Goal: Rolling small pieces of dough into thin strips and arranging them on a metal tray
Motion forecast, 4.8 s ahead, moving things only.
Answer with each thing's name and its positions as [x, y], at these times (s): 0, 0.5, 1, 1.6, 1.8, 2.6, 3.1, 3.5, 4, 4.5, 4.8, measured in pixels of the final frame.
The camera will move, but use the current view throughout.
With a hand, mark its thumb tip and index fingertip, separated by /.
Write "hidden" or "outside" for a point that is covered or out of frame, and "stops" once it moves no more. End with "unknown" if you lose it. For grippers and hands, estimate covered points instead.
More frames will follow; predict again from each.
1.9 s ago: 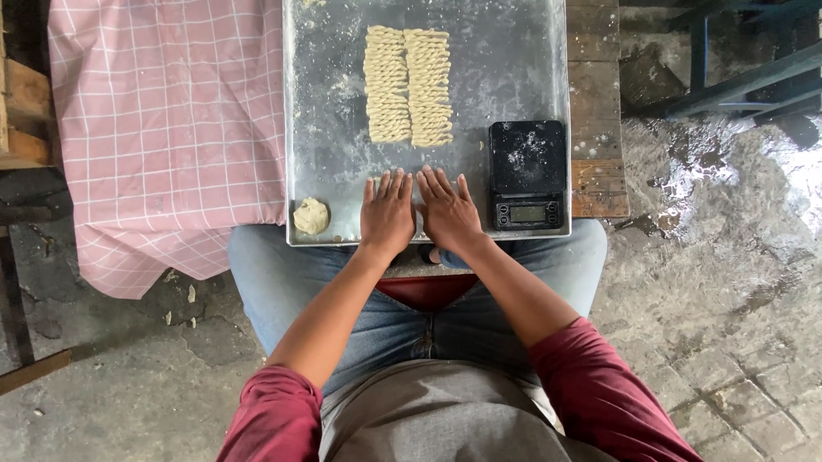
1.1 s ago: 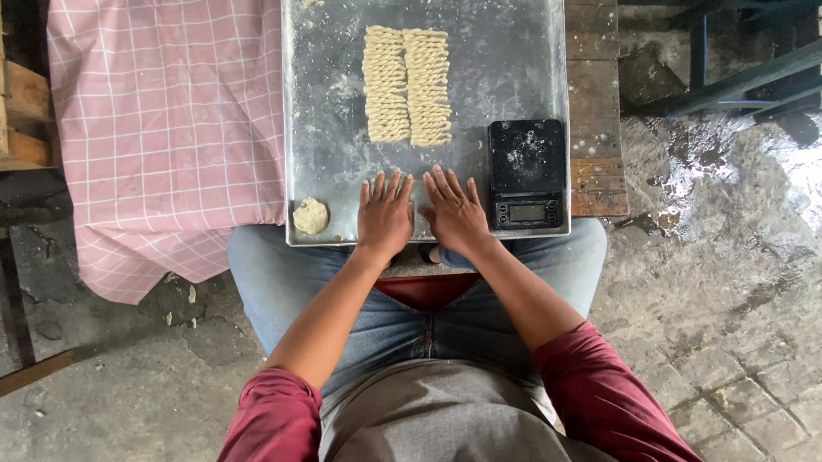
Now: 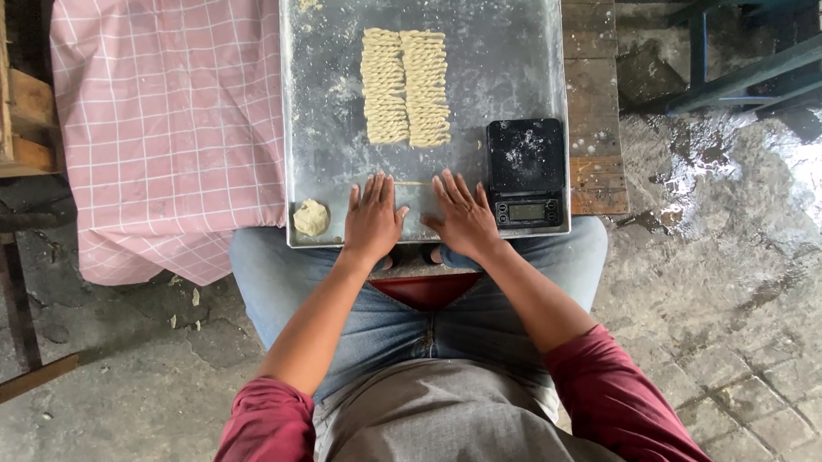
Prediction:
thin dough strip: [412, 184] [411, 181] [413, 181] [413, 183] [413, 184] [416, 205] [413, 212] [412, 217] [409, 217] [409, 210] [410, 208]
left hand: [407, 208]/[389, 179] [384, 196]/[377, 169] [386, 197]/[387, 196] [398, 194]/[407, 210] [401, 192]/[407, 215] [404, 205]/[404, 206] [401, 215]/[400, 208] [401, 217]/[399, 214] [396, 223]/[394, 218] [391, 211]/[391, 212] [391, 199]/[390, 199]
right hand: [419, 219]/[435, 178] [434, 196]/[440, 163] [442, 192]/[441, 193] [414, 202]/[418, 196] [409, 206]/[418, 197] [430, 207]/[427, 201] [425, 221]/[422, 205] [427, 211]/[426, 200] [426, 214]/[424, 206] stops

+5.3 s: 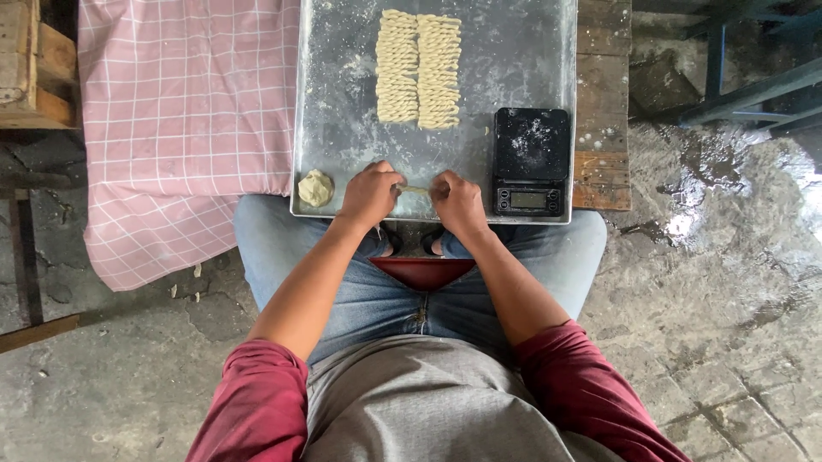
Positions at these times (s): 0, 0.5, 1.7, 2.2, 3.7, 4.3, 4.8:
thin dough strip: [415, 189] [416, 188] [396, 124] stops
large dough lump: [316, 189] [316, 189] [316, 189] hidden [423, 254] [435, 254] [408, 246]
left hand: [398, 187]/[401, 185] [398, 192]/[398, 189] [377, 125]/[378, 122] [351, 166]/[342, 150] [379, 211]/[412, 204] [457, 247]/[447, 212] [387, 193]/[404, 228]
right hand: [434, 188]/[433, 182] [434, 187]/[435, 188] [418, 121]/[418, 125] [423, 197]/[422, 199] [401, 248]/[399, 231] [465, 197]/[414, 207] [405, 266]/[413, 195]

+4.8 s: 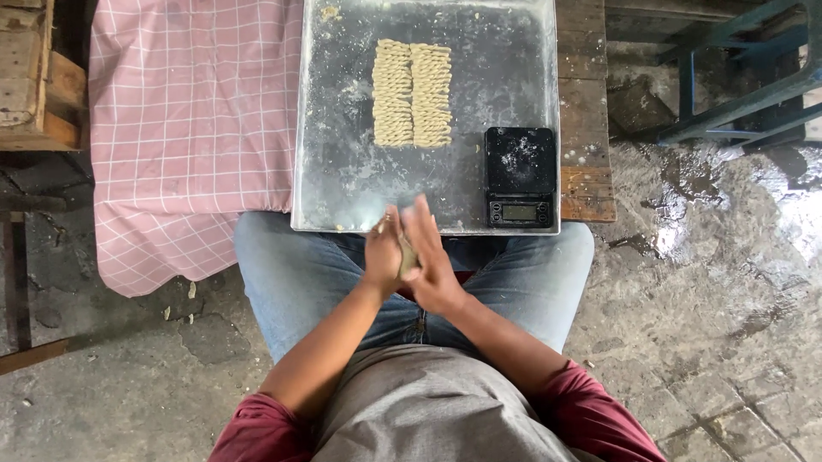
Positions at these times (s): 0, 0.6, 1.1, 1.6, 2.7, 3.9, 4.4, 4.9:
large dough lump: [407, 257] [432, 259] [408, 242] [411, 267] [376, 242] [353, 195] [346, 205] [346, 205]
small dough piece: hidden hidden hidden hidden [448, 239] [526, 170] [426, 245] [430, 249]
left hand: [387, 205]/[404, 238] [406, 240]/[421, 215] [433, 235]/[429, 232] [419, 279]/[414, 271] [389, 233]/[376, 245] [369, 193]/[346, 166] [426, 250]/[428, 230] [424, 254]/[428, 247]
right hand: [407, 273]/[413, 206] [445, 216]/[439, 248] [477, 220]/[446, 198] [410, 274]/[411, 256] [455, 235]/[449, 234] [524, 173]/[537, 161] [432, 246]/[432, 237] [430, 245]/[428, 248]

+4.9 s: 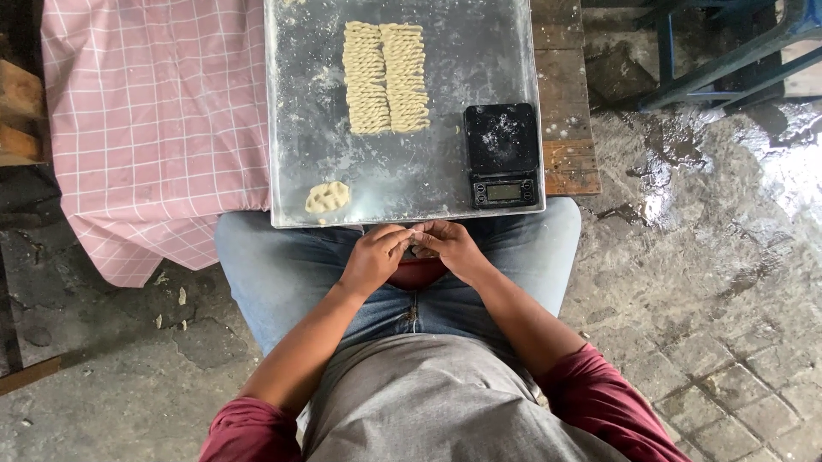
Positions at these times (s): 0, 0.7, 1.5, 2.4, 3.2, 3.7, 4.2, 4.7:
large dough lump: [326, 198] [326, 198] [326, 198] [333, 191] [303, 184] [296, 192] stops
small dough piece: [415, 235] [499, 142] [503, 141] [503, 141] [502, 142] [418, 229] stops
left hand: [410, 240]/[413, 233] [375, 210]/[379, 204] [369, 204]/[362, 205] [339, 197]/[336, 183] [333, 192]/[313, 166] [418, 233]/[416, 215] [415, 234]/[418, 224] [408, 231]/[415, 223]
right hand: [415, 231]/[414, 234] [505, 147]/[500, 142] [425, 223]/[422, 219] [425, 221]/[425, 219] [494, 149]/[503, 136] [425, 218]/[424, 224] [411, 231]/[407, 234] [416, 227]/[402, 214]

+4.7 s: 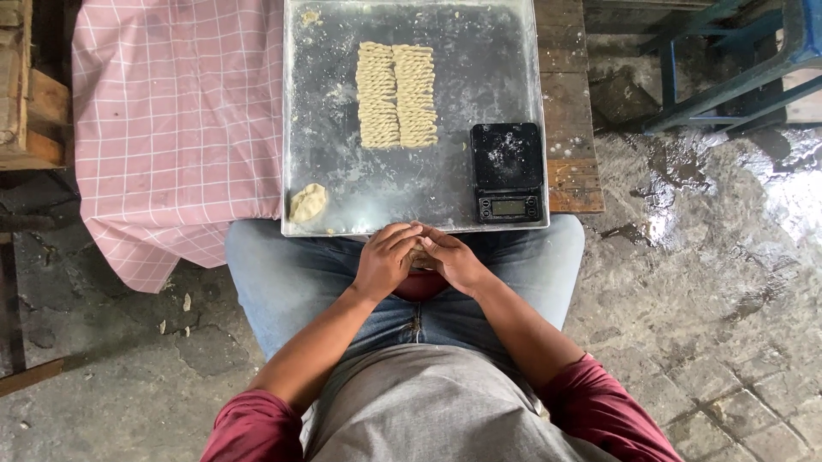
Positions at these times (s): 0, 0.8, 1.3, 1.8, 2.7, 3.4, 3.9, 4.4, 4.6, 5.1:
left hand: [414, 243]/[421, 236] [421, 247]/[426, 235] [421, 241]/[419, 233] [412, 241]/[418, 235] [415, 243]/[413, 244] [414, 242]/[407, 246] [418, 245]/[420, 233] stops
right hand: [422, 239]/[409, 226] [424, 237]/[415, 232] [416, 242]/[412, 249] [417, 241]/[402, 245] [413, 242]/[408, 250] [415, 244]/[412, 234] [425, 235]/[419, 238] [419, 237]/[413, 247] [422, 233]/[416, 249] [418, 236]/[411, 240]

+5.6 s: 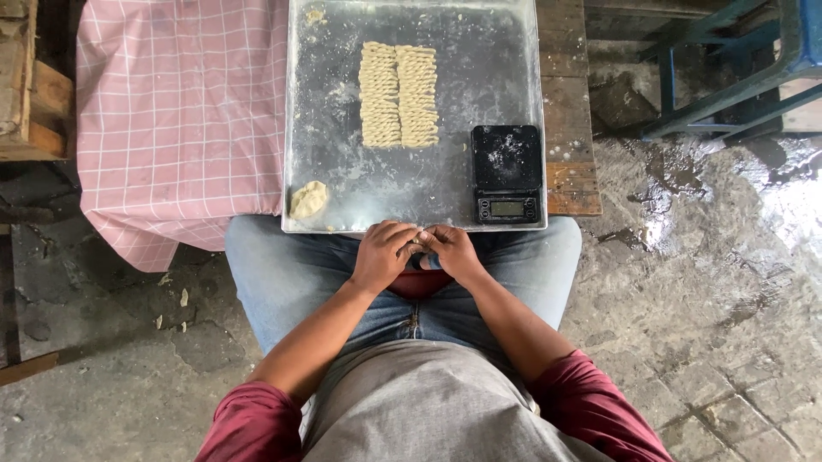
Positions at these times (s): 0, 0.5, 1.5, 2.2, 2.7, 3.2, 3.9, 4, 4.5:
left hand: [418, 242]/[418, 230] [413, 239]/[415, 232] [409, 234]/[410, 225] [340, 180]/[328, 162] [322, 172]/[295, 152] stops
right hand: [420, 234]/[417, 243] [417, 236]/[414, 236] [417, 228]/[417, 223] [390, 213]/[389, 197] [354, 198]/[361, 157] [367, 220]/[363, 183] [342, 200]/[326, 167] [329, 192]/[312, 160] [356, 196]/[334, 168]

